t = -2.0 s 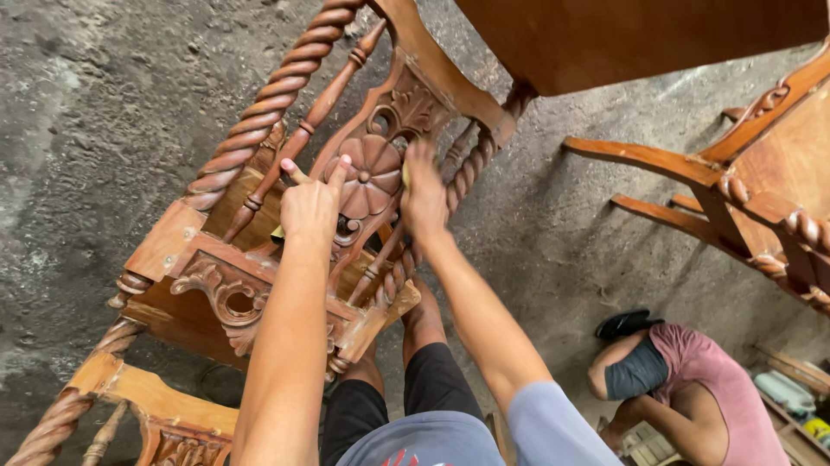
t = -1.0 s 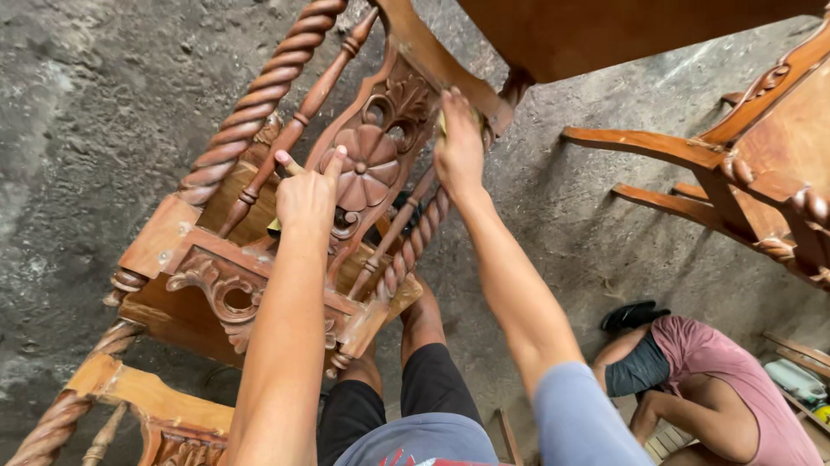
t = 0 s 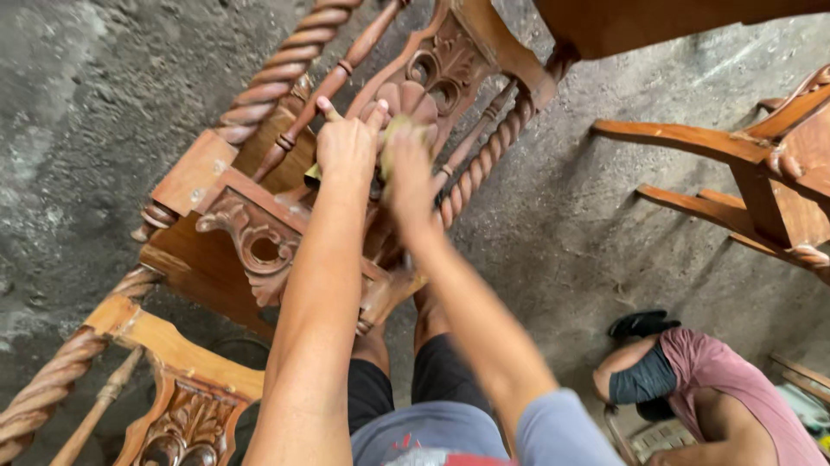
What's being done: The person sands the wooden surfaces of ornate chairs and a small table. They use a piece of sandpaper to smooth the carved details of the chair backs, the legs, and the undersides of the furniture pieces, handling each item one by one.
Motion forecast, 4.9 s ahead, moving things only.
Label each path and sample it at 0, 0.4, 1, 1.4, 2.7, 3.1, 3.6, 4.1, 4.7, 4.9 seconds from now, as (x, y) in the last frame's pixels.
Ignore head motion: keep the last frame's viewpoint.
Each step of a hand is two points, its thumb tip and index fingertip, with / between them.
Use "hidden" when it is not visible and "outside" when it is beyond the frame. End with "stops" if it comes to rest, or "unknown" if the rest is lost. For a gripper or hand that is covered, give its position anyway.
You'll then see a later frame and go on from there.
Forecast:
folded yellow-backed sandpaper: (402, 133) (416, 252) (371, 259) (318, 189) (343, 236) (347, 214) (368, 187) (340, 170) (209, 134) (274, 134)
left hand: (352, 133)/(379, 101) (359, 218)/(364, 177) (325, 277)/(291, 232) (270, 251)/(259, 200) (270, 240)/(260, 194) (267, 240)/(254, 193) (265, 240)/(255, 191) (266, 240)/(256, 193) (264, 245)/(251, 194) (266, 253)/(253, 197)
right hand: (403, 168)/(401, 138) (428, 264)/(421, 245) (382, 279)/(370, 255) (327, 202)/(309, 164) (354, 268)/(324, 244) (365, 236)/(332, 228) (378, 210)/(363, 188) (348, 190)/(328, 170) (257, 149)/(204, 118) (288, 131)/(239, 114)

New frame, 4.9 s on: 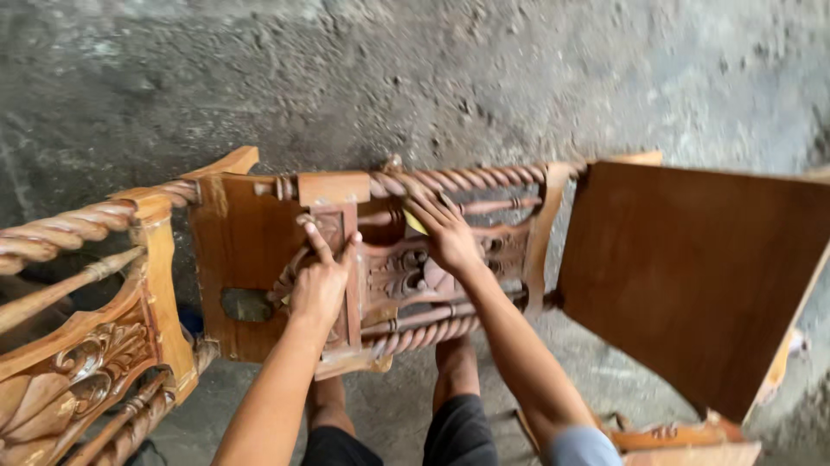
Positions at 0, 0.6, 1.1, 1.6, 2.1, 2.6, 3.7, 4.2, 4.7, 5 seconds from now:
folded yellow-backed sandpaper: (416, 217) (262, 161) (253, 225) (249, 180) (350, 172) (404, 225) outside outside outside (672, 397)
gray and yellow sandpaper sheet: hidden hidden hidden (303, 290) (292, 295) (288, 293) outside outside outside (452, 464)
left hand: (322, 268)/(353, 228) (339, 256)/(347, 228) (344, 261)/(349, 246) (342, 250)/(341, 222) (335, 255)/(337, 220) (325, 255)/(351, 224) outside outside outside (446, 460)/(437, 440)
right hand: (422, 222)/(412, 193) (277, 180)/(270, 152) (261, 221)/(248, 198) (254, 198)/(252, 184) (358, 189)/(347, 163) (414, 243)/(404, 216) outside outside outside/(679, 461) (684, 409)/(665, 410)

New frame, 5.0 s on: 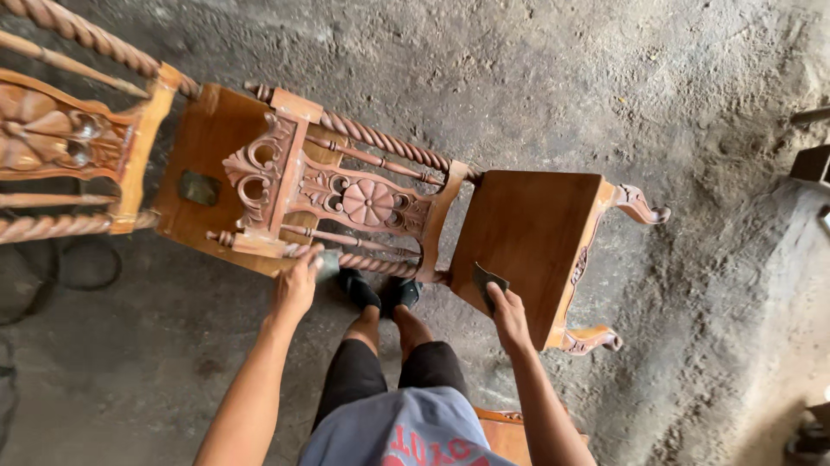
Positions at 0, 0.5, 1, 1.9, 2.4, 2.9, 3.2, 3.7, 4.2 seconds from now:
folded yellow-backed sandpaper: (489, 282) (402, 173) (407, 172) (391, 167) (417, 166) (380, 163) (363, 156) (357, 139) (317, 123)
gray and yellow sandpaper sheet: (324, 265) (332, 181) (331, 181) (329, 180) (313, 175) (277, 162) (278, 156) stops
left hand: (321, 261)/(319, 242) (338, 189)/(346, 172) (348, 189)/(348, 169) (350, 190)/(348, 172) (330, 187)/(335, 167) (299, 168)/(295, 147) (298, 165)/(294, 142) stops
right hand: (494, 288)/(485, 296) (409, 193)/(404, 176) (416, 185)/(403, 173) (403, 185)/(395, 173) (418, 177)/(408, 160) (372, 169)/(366, 149) (364, 161)/(352, 145) (349, 146)/(346, 129) (318, 132)/(319, 123)

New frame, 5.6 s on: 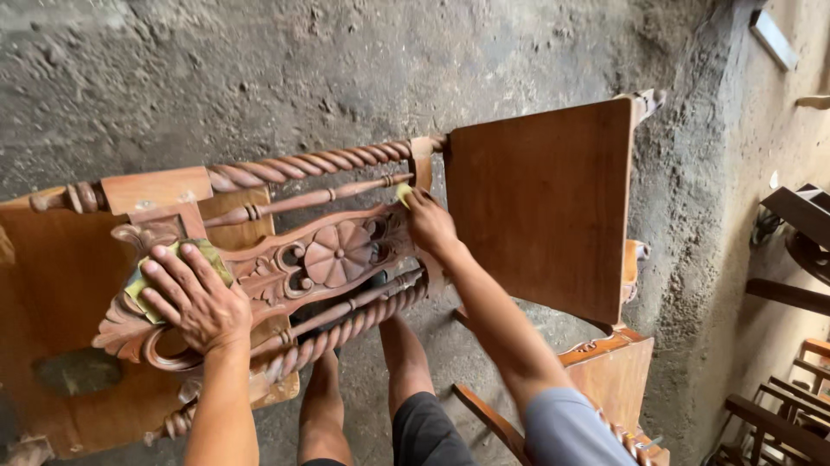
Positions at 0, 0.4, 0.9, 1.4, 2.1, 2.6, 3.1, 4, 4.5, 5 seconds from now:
carved wooden chair with dull backrest: (418, 246) (418, 246) (418, 246) (405, 224) (405, 298) (221, 379) (168, 434) outside outside outside
folded yellow-backed sandpaper: (406, 194) (462, 260) (267, 172) hidden hidden (452, 301) (139, 436) outside (448, 304) (410, 379)
gray and yellow sandpaper sheet: (175, 276) (173, 268) (178, 269) (40, 318) outside hidden hidden outside outside outside
left hand: (222, 276)/(183, 251) (230, 274)/(191, 242) (218, 269)/(204, 240) (52, 334)/(64, 333) outside outside outside outside outside outside
right hand: (406, 209)/(401, 191) (465, 262)/(458, 251) (312, 184)/(290, 159) (482, 183)/(467, 149) (582, 189)/(565, 177) (432, 317)/(434, 309) (123, 461)/(187, 433) outside (472, 288)/(437, 288) (424, 333)/(370, 326)

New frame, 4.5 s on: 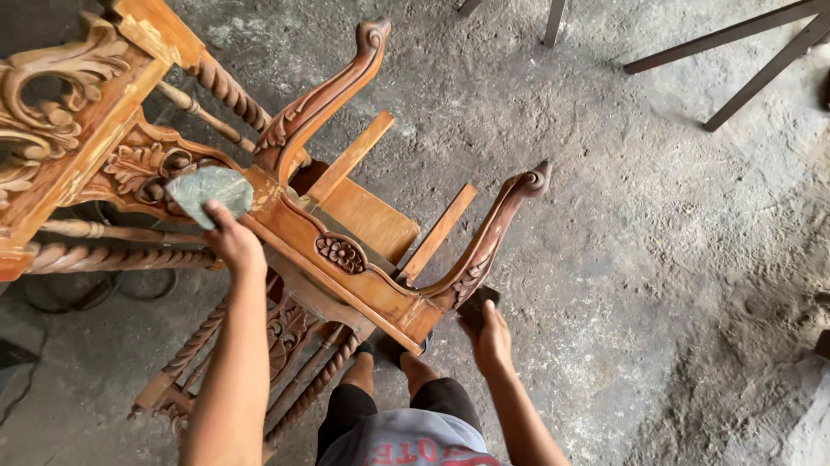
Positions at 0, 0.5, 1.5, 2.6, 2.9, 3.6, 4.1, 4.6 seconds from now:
carved wooden chair with dull backrest: (318, 287) (301, 293) (296, 283) (287, 281) (284, 276) (290, 285) stops
folded yellow-backed sandpaper: (477, 306) (448, 307) (457, 279) (413, 261) (403, 251) (458, 303) (473, 344) (496, 298)
gray and yellow sandpaper sheet: (210, 194) (185, 196) (184, 287) (233, 326) (235, 319) (241, 347) (415, 353) (457, 321)
left hand: (220, 201)/(215, 199) (167, 200)/(178, 201) (185, 282)/(189, 281) (238, 325)/(234, 325) (239, 320)/(237, 321) (255, 336)/(261, 345) (436, 340)/(424, 325) (479, 317)/(472, 311)
right hand: (492, 303)/(477, 298) (468, 288)/(449, 276) (477, 268)/(458, 253) (417, 275)/(423, 267) (408, 265)/(416, 258) (471, 303)/(458, 298) (482, 350)/(469, 342) (509, 299)/(500, 306)

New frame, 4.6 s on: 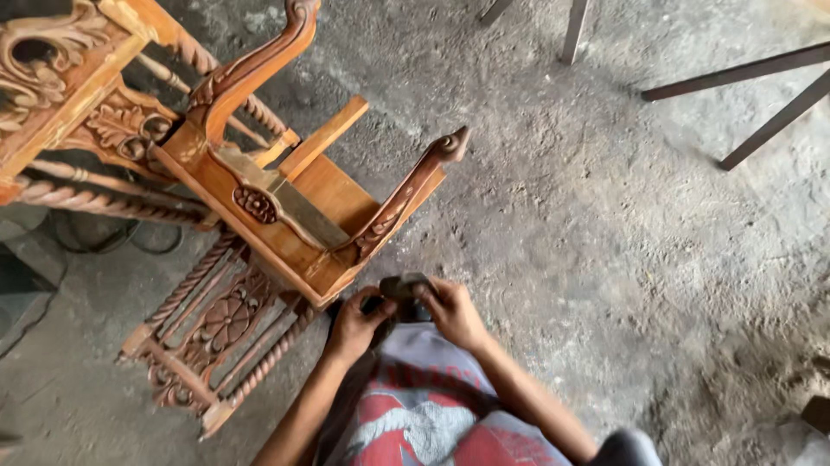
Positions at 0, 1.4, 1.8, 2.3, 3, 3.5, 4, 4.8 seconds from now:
folded yellow-backed sandpaper: (409, 290) (391, 227) (376, 261) (369, 258) (375, 249) (389, 245) (404, 199) (402, 188)
gray and yellow sandpaper sheet: (372, 306) (346, 220) stops
left hand: (392, 305)/(390, 300) (354, 222)/(349, 219) (356, 220)/(352, 220) (355, 215)/(351, 217) (359, 214)/(355, 216) (354, 215)/(349, 221) stops
right hand: (418, 292)/(413, 298) (388, 264)/(370, 243) (383, 274)/(373, 252) (377, 263)/(371, 242) (366, 260)/(381, 239) (378, 275)/(379, 249) (387, 224)/(393, 201) (392, 199)/(402, 178)

